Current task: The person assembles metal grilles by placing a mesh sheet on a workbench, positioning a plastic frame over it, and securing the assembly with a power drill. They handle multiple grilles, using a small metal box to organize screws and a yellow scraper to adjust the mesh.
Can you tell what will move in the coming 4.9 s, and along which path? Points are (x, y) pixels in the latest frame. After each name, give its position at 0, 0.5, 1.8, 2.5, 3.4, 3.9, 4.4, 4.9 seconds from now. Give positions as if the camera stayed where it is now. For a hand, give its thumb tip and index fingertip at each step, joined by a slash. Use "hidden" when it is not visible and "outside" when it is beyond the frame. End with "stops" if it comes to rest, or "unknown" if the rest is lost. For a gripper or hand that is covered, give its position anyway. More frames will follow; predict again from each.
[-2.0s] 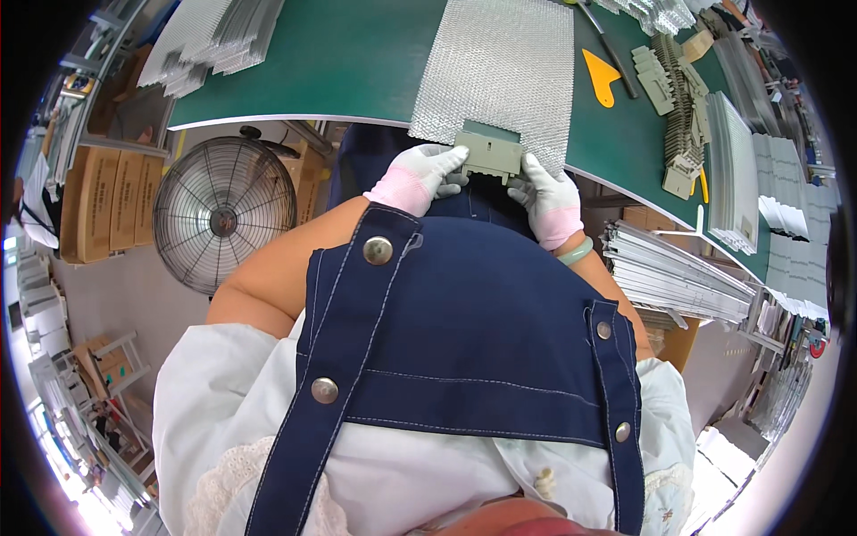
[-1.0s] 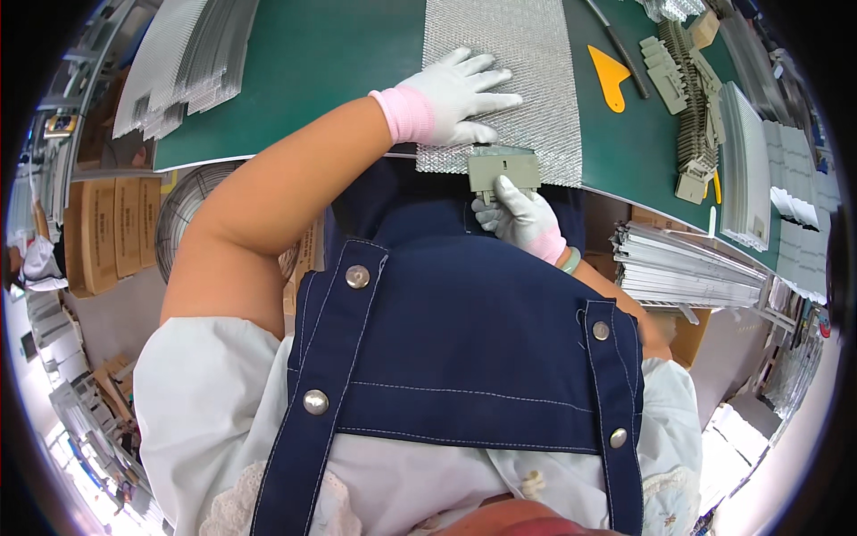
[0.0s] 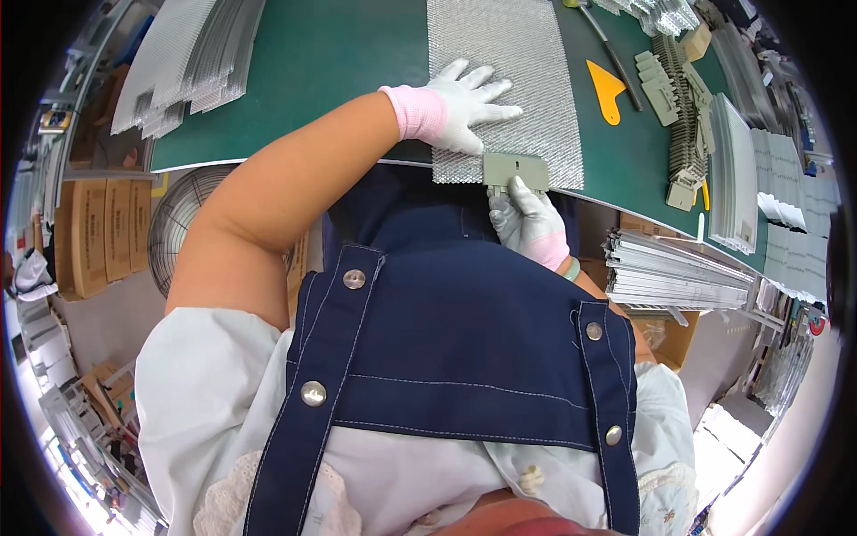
aluminum frame strip: hidden hidden hidden hidden (533, 292) (495, 205) (480, 255) (479, 268)
left hand: (473, 142)/(517, 110) (502, 144)/(525, 118) (508, 170)/(539, 110) (529, 194)/(538, 101) (475, 32)/(465, 48) (451, 133)/(428, 95) (415, 188)/(389, 193) (410, 207)/(414, 214)
right hand: (517, 177)/(506, 171) (521, 174)/(509, 175) (511, 230)/(497, 219) (628, 278)/(619, 282) (680, 269)/(723, 240) (570, 154)/(600, 108) (550, 200)/(567, 169) (561, 213)/(550, 213)

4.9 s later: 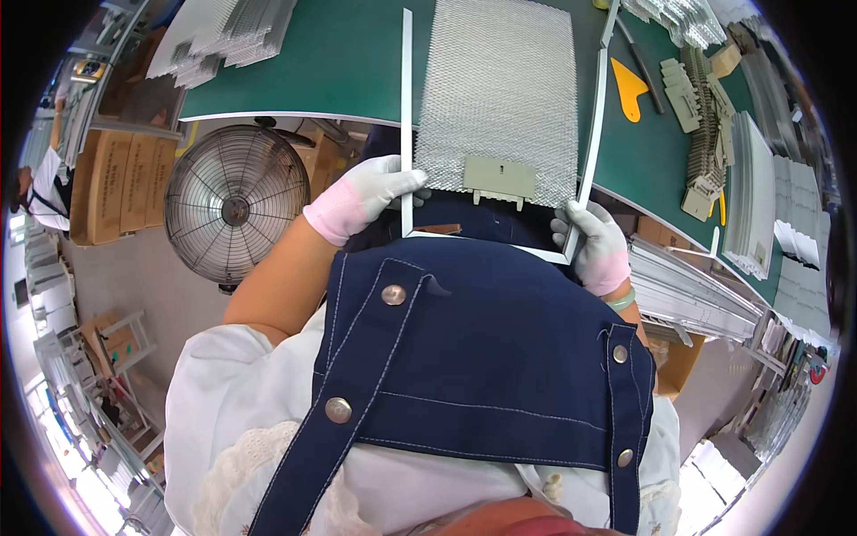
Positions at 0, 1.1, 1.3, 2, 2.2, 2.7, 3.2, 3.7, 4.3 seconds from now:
silver mesh sheet: (501, 94) (501, 94) (501, 94) (492, 87) (492, 93) (493, 108) (491, 113) stops
gray plastic latch: (499, 178) (499, 178) (499, 178) (476, 167) (479, 173) (486, 187) (485, 194) stops
aluminum frame strip: (485, 245) (477, 226) (478, 226) (478, 212) stops
left hand: (423, 174)/(426, 184) (408, 166)/(420, 155) (408, 163)/(421, 150) (414, 139)/(423, 130) (419, 134)/(428, 128) (429, 156)/(438, 146) (432, 149)/(439, 148) (436, 148)/(447, 135) (445, 176)/(459, 164)
right hand: (573, 202)/(563, 202) (556, 185)/(551, 176) (554, 183)/(548, 175) (554, 180)/(548, 167) (552, 182)/(546, 165) (556, 178)/(545, 171) (546, 177)/(533, 167) (558, 167)/(549, 159) (551, 177)/(542, 168)

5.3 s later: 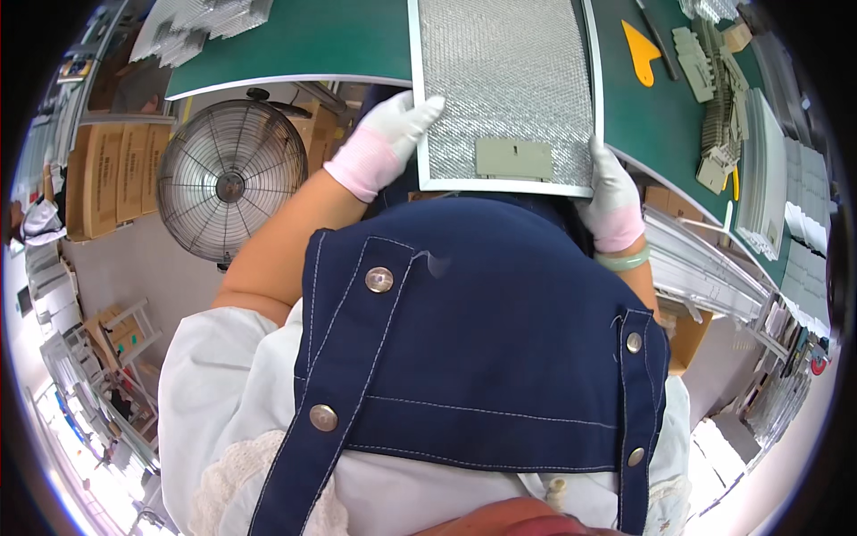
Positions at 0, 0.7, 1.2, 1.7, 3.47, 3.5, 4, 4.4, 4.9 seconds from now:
silver mesh sheet: (506, 70) (520, 29) outside (574, 8) (506, 129) (503, 127) (491, 140) (590, 88) outside
gray plastic latch: (514, 158) (492, 173) (483, 171) (673, 206) hidden hidden hidden (660, 241) (512, 46)
aluminum frame strip: (506, 186) (482, 199) (468, 198) (684, 230) (686, 253) (681, 252) (665, 247) (667, 257) (500, 56)
left hand: (441, 101)/(446, 104) outside outside (471, 23)/outside (488, 6)/outside (485, 8)/outside (415, 22)/(410, 24) (438, 171)/(432, 122) outside
right hand: (582, 151)/(569, 137) (587, 145)/(577, 107) (598, 153)/(582, 92) (730, 143)/(704, 92) (592, 50)/(609, 58) (589, 52)/(612, 61) (566, 49)/(573, 60) (690, 92)/(680, 98) (606, 57)/(609, 31)

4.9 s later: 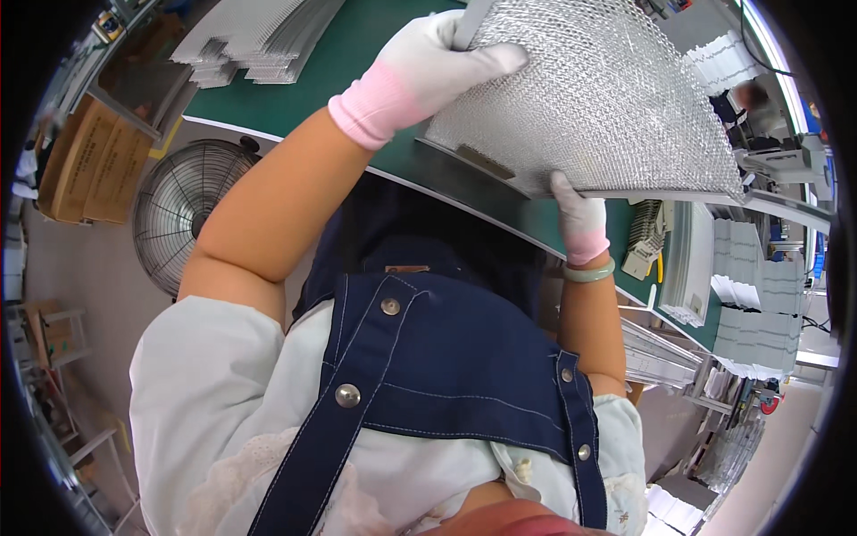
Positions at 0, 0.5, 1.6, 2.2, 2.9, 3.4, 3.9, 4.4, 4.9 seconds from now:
silver mesh sheet: (569, 107) (486, 279) (566, 108) (579, 68) (565, 72) (568, 72) (570, 103) (537, 162) (542, 154)
gray plastic latch: (486, 162) (478, 175) (484, 161) (499, 132) (519, 135) (524, 134) (508, 190) (468, 254) (468, 253)
aluminum frame strip: (475, 169) (479, 165) (480, 169) (488, 139) (514, 143) (519, 141) (502, 200) (409, 208) (411, 202)
left hand: (510, 63)/(507, 51) (433, 199)/(454, 178) (444, 147)/(448, 130) outside outside outside outside (541, 20)/outside (545, 30)/outside
right hand: (554, 172)/(561, 149) (523, 200)/(515, 183) (518, 186)/(523, 171) (654, 129)/(650, 108) (683, 64)/(727, 62) (683, 76)/(687, 42) (687, 98)/(682, 64) (634, 113)/(628, 93) (646, 120)/(641, 99)

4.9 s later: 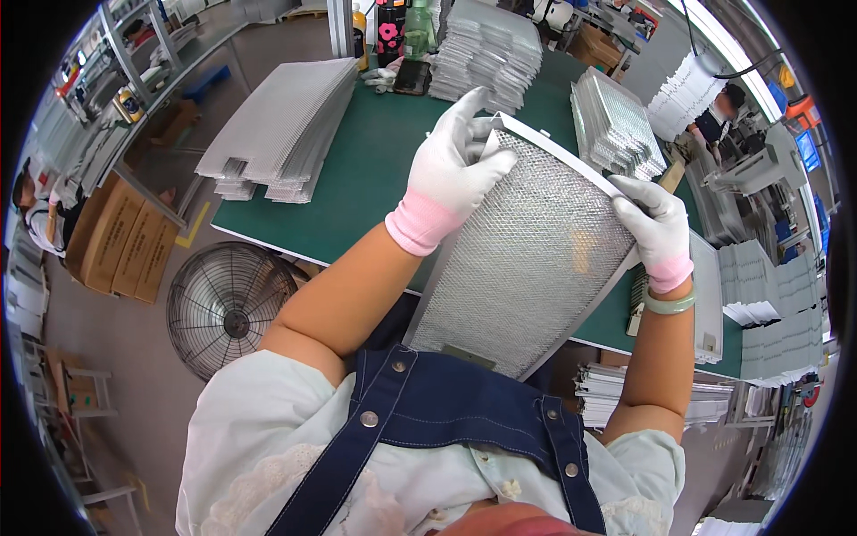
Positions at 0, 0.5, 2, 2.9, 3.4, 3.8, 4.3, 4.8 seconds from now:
silver mesh sheet: (525, 261) (521, 260) (488, 279) (525, 257) (511, 251) (506, 275) (508, 281) (520, 271)
gray plastic latch: (469, 356) (464, 362) (455, 374) (495, 356) (483, 352) (480, 355) (478, 359) (476, 361)
aluminum frame strip: (418, 319) (414, 323) (404, 339) (495, 365) (476, 361) (513, 367) (509, 369) (506, 371)
yellow scraper: (581, 249) (581, 249) (581, 249) (581, 249) (599, 219) (547, 172) (561, 196) (553, 144)
left hand: (511, 147)/(492, 105) (494, 167)/(495, 119) (466, 187)/(440, 140) (485, 127)/(472, 84) (494, 165)/(486, 126) (517, 173)/(513, 127) (532, 182)/(527, 133) (520, 185)/(520, 135)
right hand: (616, 202)/(611, 181) (621, 212)/(614, 188) (501, 190)/(514, 161) (657, 212)/(671, 195) (587, 233)/(593, 235) (545, 207)/(548, 188) (555, 231)/(560, 211) (580, 178)/(579, 163)

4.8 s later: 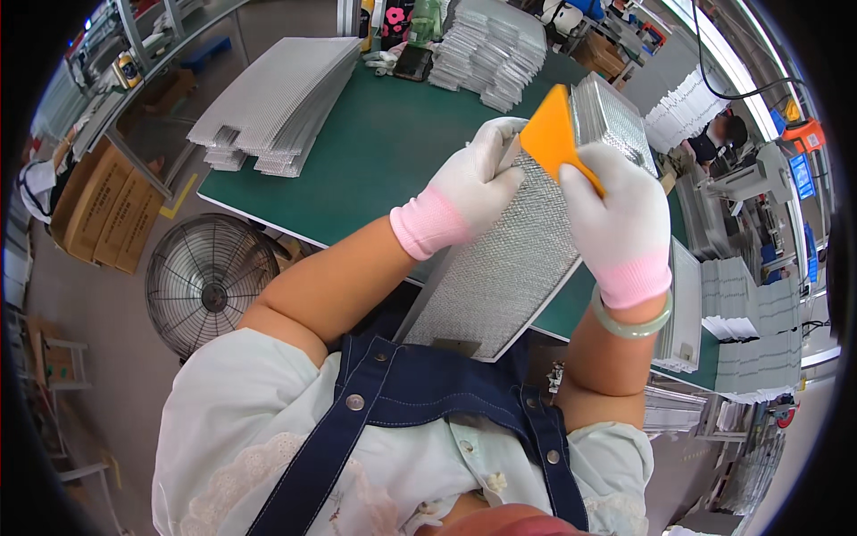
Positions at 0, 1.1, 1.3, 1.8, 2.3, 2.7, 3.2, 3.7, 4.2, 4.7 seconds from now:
silver mesh sheet: (506, 261) (502, 150) (501, 154) (509, 161) (507, 161) (526, 150) (543, 153) (546, 164) (548, 163) (542, 166)
aluminum frame strip: (485, 359) (501, 116) (507, 117) (520, 127) (518, 129) (532, 116) (544, 115) (555, 125) (559, 123) (555, 111)
yellow scraper: (553, 137) (561, 278) stops
yellow-tipped mallet: hidden (569, 194) (597, 187) (681, 224) (630, 241) (607, 231) (601, 265) stops
power drill with gray screw feeder: (757, 177) (757, 177) (757, 177) (757, 177) (757, 177) (757, 177) (775, 166) (760, 218) (737, 211) (680, 180)
left hand: (514, 177)/(519, 128) (544, 267)/(544, 225) (551, 262)/(549, 223) (558, 261)/(553, 227) (556, 265)/(552, 230) (563, 255)/(564, 225) (566, 252)/(569, 226) (592, 261)/(597, 226) (597, 255)/(596, 228) (596, 255)/(599, 221)
right hand: (575, 174)/(575, 160) (564, 206)/(574, 211) (587, 215)/(592, 213) (676, 275)/(684, 240) (649, 276)/(641, 247) (601, 266)/(607, 246) (783, 148)/(787, 139) (799, 165)/(788, 140) (785, 200)/(777, 165) (721, 128)/(706, 102)

